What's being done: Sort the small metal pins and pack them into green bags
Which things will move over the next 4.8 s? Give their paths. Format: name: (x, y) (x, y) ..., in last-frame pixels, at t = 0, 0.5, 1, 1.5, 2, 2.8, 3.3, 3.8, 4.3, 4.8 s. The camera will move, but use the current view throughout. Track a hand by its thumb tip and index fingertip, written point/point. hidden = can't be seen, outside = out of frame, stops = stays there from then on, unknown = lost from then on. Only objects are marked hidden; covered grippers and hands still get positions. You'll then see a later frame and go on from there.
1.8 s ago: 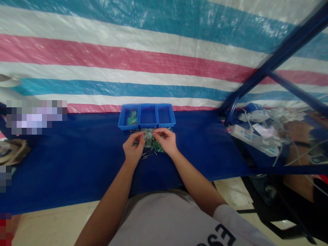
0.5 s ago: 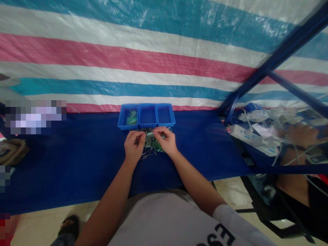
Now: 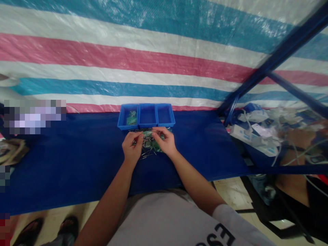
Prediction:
small green plastic bag: (147, 134) (147, 133) (149, 138) (149, 136) (150, 139) (147, 132) (131, 115) stops
left hand: (143, 136)/(143, 133) (141, 135)/(140, 132) (147, 138)/(146, 134) (144, 136)/(143, 134) (148, 138)/(148, 136) (138, 136)/(141, 133) (125, 114)/(124, 112) (129, 110)/(130, 109) (132, 111)/(132, 110) (115, 125)/(118, 124)
right hand: (153, 134)/(152, 129) (154, 132)/(152, 132) (151, 137)/(147, 136) (154, 133)/(153, 134) (151, 136)/(149, 136) (154, 134)/(150, 131) (154, 134)/(148, 132) (155, 134)/(149, 134) (154, 135)/(147, 134) (131, 163)/(131, 147)

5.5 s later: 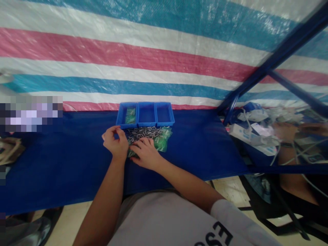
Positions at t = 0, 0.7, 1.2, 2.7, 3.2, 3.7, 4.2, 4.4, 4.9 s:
small green plastic bag: (132, 150) (147, 134) (146, 133) stops
left hand: (118, 129)/(118, 127) (136, 128)/(138, 126) (142, 134)/(141, 132) (143, 134)/(142, 130) (142, 134)/(141, 133) (140, 134)/(142, 132) (143, 133)/(138, 128) (143, 134)/(143, 132) (142, 136)/(144, 132)
right hand: (132, 158)/(130, 148) (149, 133)/(150, 125) (151, 131)/(151, 131) (152, 133)/(151, 130) (152, 131)/(151, 132) (154, 130)/(150, 130) (152, 131)/(157, 128) (152, 131)/(153, 125) (156, 130)/(152, 129)

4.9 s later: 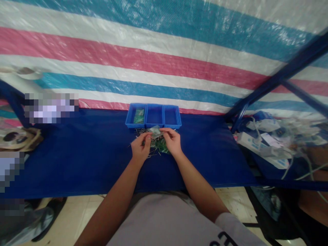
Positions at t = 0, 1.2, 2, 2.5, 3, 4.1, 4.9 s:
left hand: (150, 137)/(152, 133) (147, 135)/(150, 132) (153, 137)/(154, 135) (151, 137)/(152, 134) (153, 137)/(148, 140) (154, 136)/(154, 136) (153, 136)/(153, 135)
right hand: (164, 132)/(160, 131) (161, 132)/(159, 132) (157, 134)/(160, 131) (158, 134)/(157, 131) (159, 134)/(163, 130) (158, 134)/(158, 139) (157, 135)/(158, 137)

